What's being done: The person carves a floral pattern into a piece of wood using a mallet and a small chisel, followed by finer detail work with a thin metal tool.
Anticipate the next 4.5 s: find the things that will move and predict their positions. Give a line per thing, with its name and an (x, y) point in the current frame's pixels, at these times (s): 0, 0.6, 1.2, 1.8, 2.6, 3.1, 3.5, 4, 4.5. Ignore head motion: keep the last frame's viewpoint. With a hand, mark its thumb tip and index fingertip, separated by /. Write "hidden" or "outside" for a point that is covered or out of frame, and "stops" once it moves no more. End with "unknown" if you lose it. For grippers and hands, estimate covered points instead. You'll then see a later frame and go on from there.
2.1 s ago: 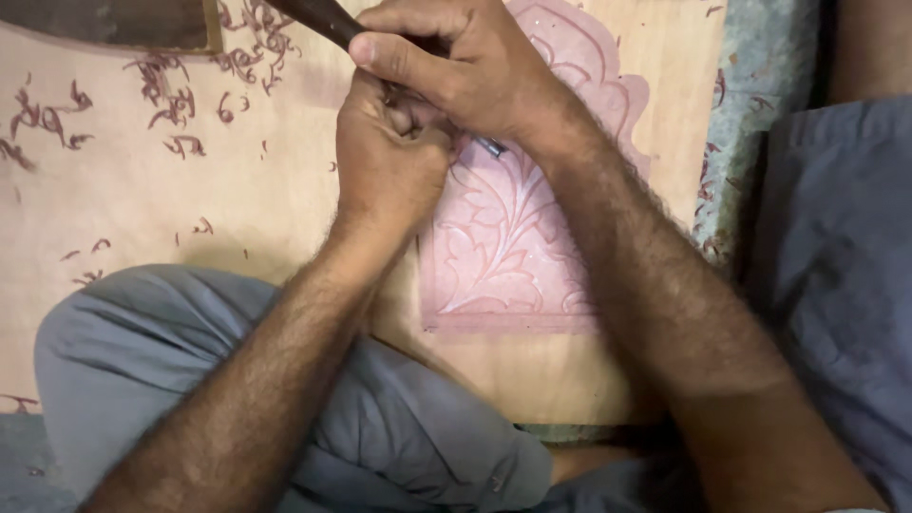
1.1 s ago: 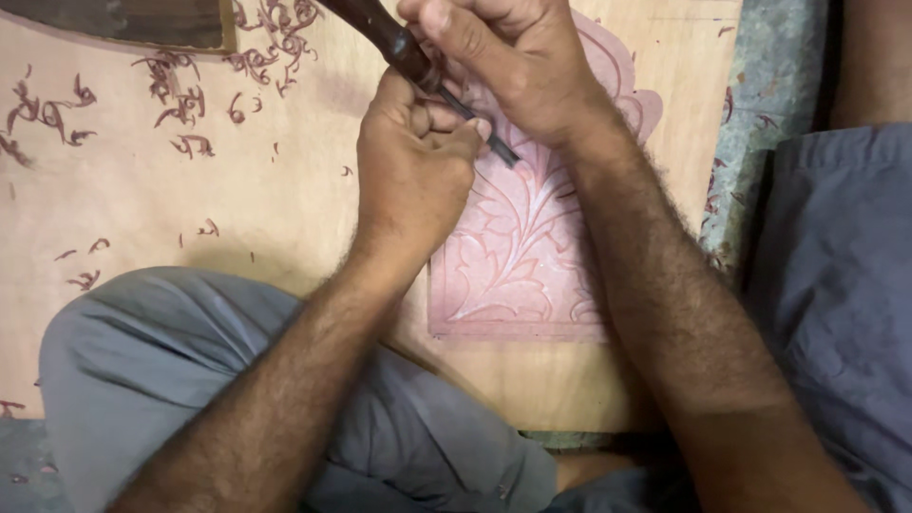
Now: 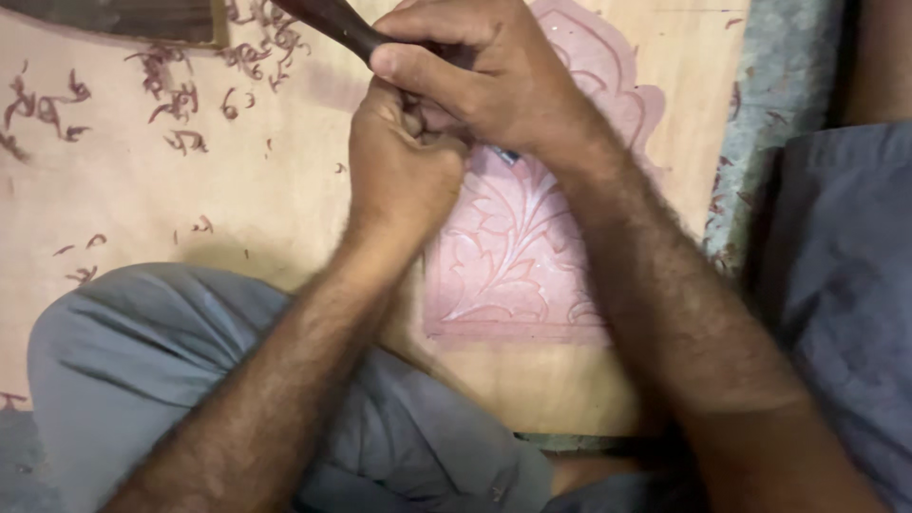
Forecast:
gouge with reddish-brown wooden handle: (392, 61) (388, 71) (393, 51) (440, 62) (399, 61) (432, 65) (391, 73) (432, 60) (424, 55)
left hand: (466, 124)/(451, 70) (463, 118)/(444, 67) (461, 111)/(440, 51) (477, 119)/(471, 104) (461, 113)/(446, 75) (470, 108)/(463, 78) (465, 110)/(429, 66) (474, 103)/(450, 51) (474, 117)/(455, 51)
right hand: (382, 64)/(373, 52) (394, 49)/(374, 28) (380, 64)/(359, 28) (411, 41)/(419, 45) (378, 70)/(366, 19) (398, 37)/(408, 34) (380, 88)/(361, 33) (402, 41)/(404, 43) (395, 41)/(401, 39)

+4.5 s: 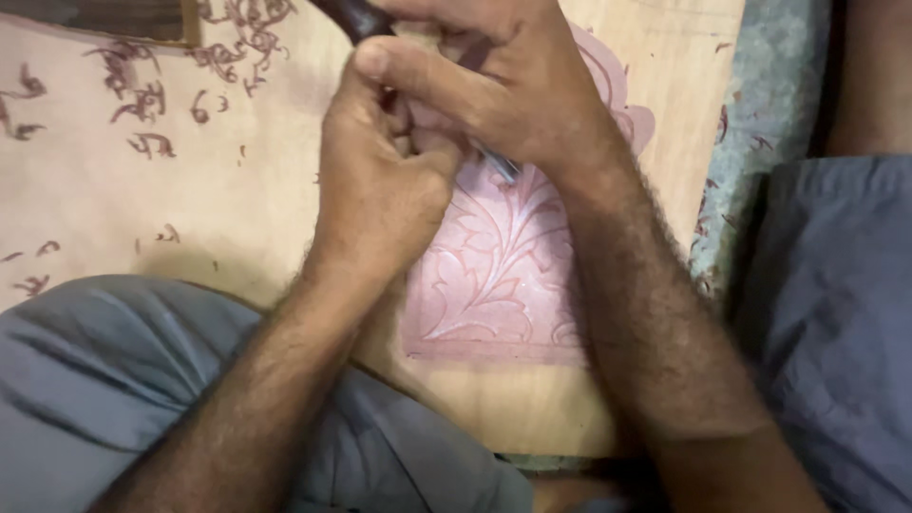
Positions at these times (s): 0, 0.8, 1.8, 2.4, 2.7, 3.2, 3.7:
gouge with reddish-brown wooden handle: (402, 66) (372, 71) (445, 63) (410, 58) (412, 64) (466, 62) (432, 64)
left hand: (451, 132)/(433, 64) (458, 117)/(421, 81) (462, 116)/(455, 96) (453, 115)/(439, 55) (455, 115)/(440, 72) (470, 128)/(469, 103) (469, 109)/(456, 63)
right hand: (372, 50)/(377, 48) (341, 81)/(335, 42) (428, 1)/(446, 25) (381, 30)/(381, 3) (369, 44)/(373, 11) (449, 22)/(464, 39) (408, 12)/(416, 24)

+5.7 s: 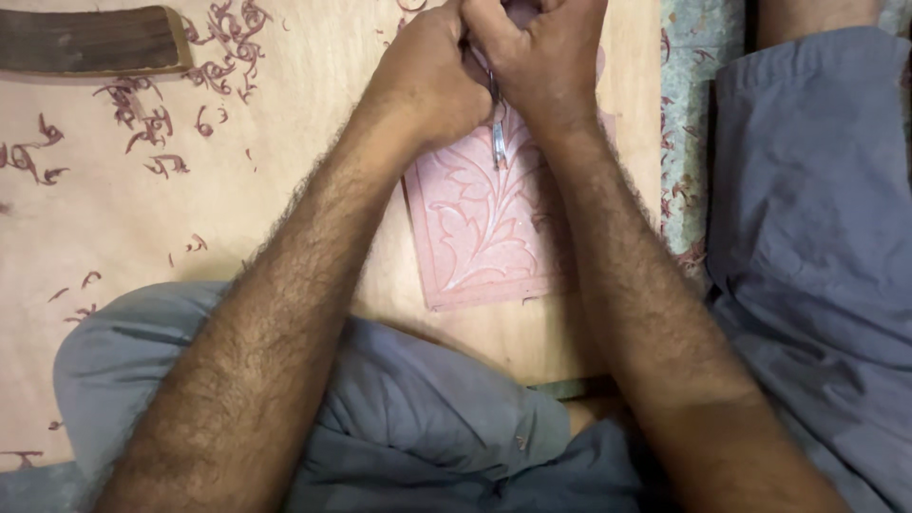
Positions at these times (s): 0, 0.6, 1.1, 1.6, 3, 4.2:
gouge with reddish-brown wooden handle: (482, 50) (472, 21) (471, 20) (621, 89) (845, 406) hidden
left hand: (479, 85)/(489, 32) (473, 62)/(475, 48) (470, 30)/(464, 41) (601, 117)/(618, 67) (537, 318)/(546, 282) (495, 255)/(500, 224)
right hand: outside/(487, 1) outside/(515, 16) (556, 63)/(550, 51) (616, 196)/(595, 191) outside (840, 392)/(818, 371)

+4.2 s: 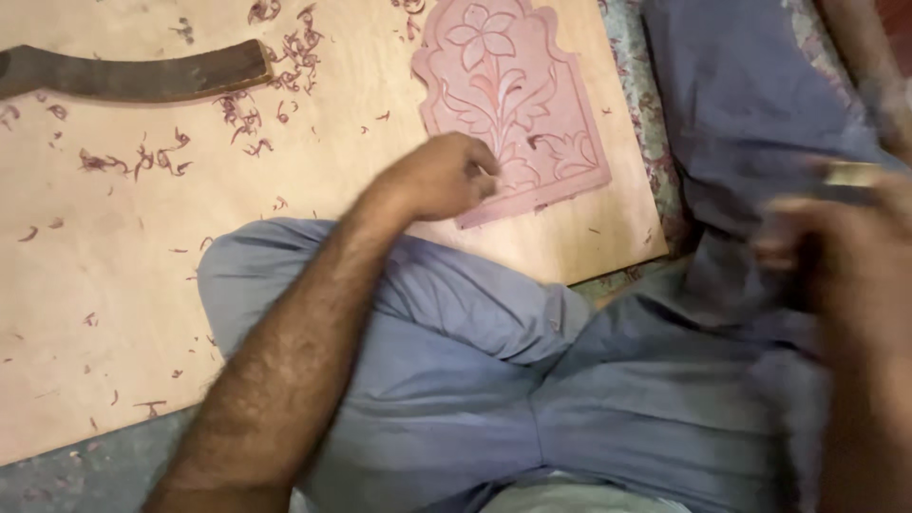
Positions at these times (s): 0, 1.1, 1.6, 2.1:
small chisel with dark handle and brass ferrule: (849, 178) (499, 205) stops
left hand: (486, 188)/(489, 170) (494, 171)/(497, 183) stops
right hand: (763, 207)/(753, 204) (487, 211)/(506, 176) stops

